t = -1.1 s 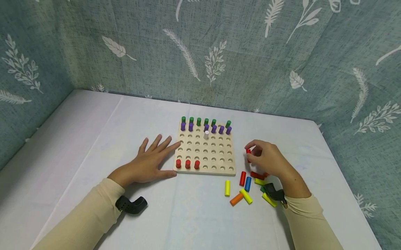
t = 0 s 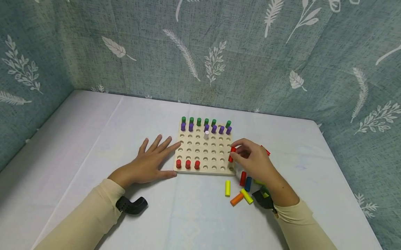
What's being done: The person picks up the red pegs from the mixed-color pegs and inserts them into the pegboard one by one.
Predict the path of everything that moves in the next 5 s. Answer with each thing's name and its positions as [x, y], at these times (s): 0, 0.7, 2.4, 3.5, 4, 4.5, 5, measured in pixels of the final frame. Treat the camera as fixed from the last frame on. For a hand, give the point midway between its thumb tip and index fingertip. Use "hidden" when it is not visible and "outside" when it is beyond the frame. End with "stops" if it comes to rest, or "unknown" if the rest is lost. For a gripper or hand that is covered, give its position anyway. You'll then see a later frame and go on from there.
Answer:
red peg: [232, 155] [220, 160] [209, 164] stops
orange peg: [237, 199] [234, 201] [224, 205] stops
yellow peg: [247, 197] [243, 199] [233, 202] stops
right hand: [225, 151] [215, 157] [203, 164] [199, 166] [201, 166] [206, 164] [217, 156]

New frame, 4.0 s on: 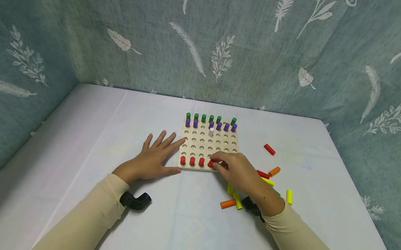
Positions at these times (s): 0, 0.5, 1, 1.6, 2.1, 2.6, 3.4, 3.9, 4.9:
right hand: [205, 163] [211, 161] [222, 154] [236, 145] [247, 140] [257, 138] [262, 142] [261, 145] [257, 147]

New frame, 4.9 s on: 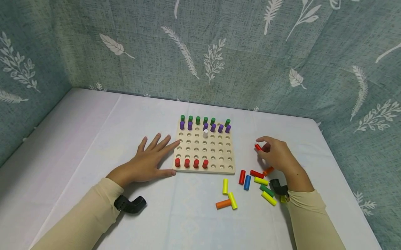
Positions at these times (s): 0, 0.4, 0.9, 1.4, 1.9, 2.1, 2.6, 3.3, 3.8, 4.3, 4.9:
red peg: [259, 149] [256, 147] [253, 147] [251, 146] [249, 145] [247, 145] [242, 147] [229, 154] [222, 157] [220, 160] [217, 163]
right hand: [251, 148] [247, 146] [244, 146] [243, 145] [241, 143] [240, 142] [236, 144] [224, 150] [218, 155] [215, 159] [212, 163]

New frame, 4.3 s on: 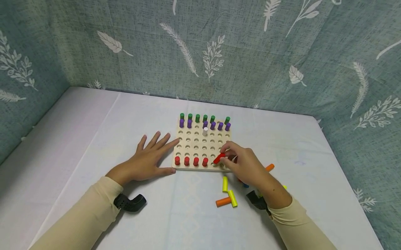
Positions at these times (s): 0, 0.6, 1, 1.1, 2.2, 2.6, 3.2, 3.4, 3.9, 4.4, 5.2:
right hand: [215, 157] [212, 161] [211, 162] [210, 163] [208, 163] [210, 161] [228, 149] [231, 147] [234, 154] [236, 162] [232, 166]

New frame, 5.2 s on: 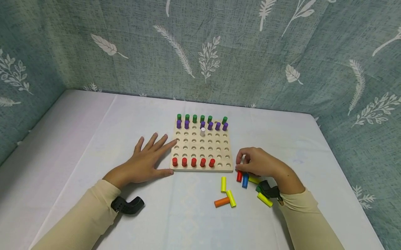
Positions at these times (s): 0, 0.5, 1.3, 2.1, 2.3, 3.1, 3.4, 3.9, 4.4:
red peg: [239, 176] [239, 176] [238, 179] [237, 171] [234, 169] [223, 165] stops
right hand: [231, 166] [230, 167] [228, 170] [228, 163] [226, 163] [219, 162] [217, 163] [215, 164] [213, 166]

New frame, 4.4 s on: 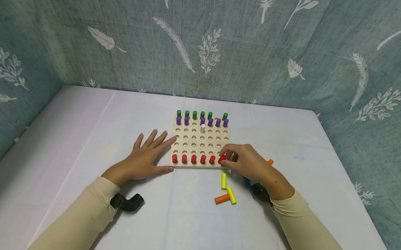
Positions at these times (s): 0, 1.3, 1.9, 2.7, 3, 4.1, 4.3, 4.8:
red peg: [253, 170] [253, 170] [253, 170] [252, 169] [251, 168] [238, 161] [237, 161] [234, 161]
right hand: [214, 161] [237, 161] [240, 168] [240, 168] [239, 166] [230, 157] stops

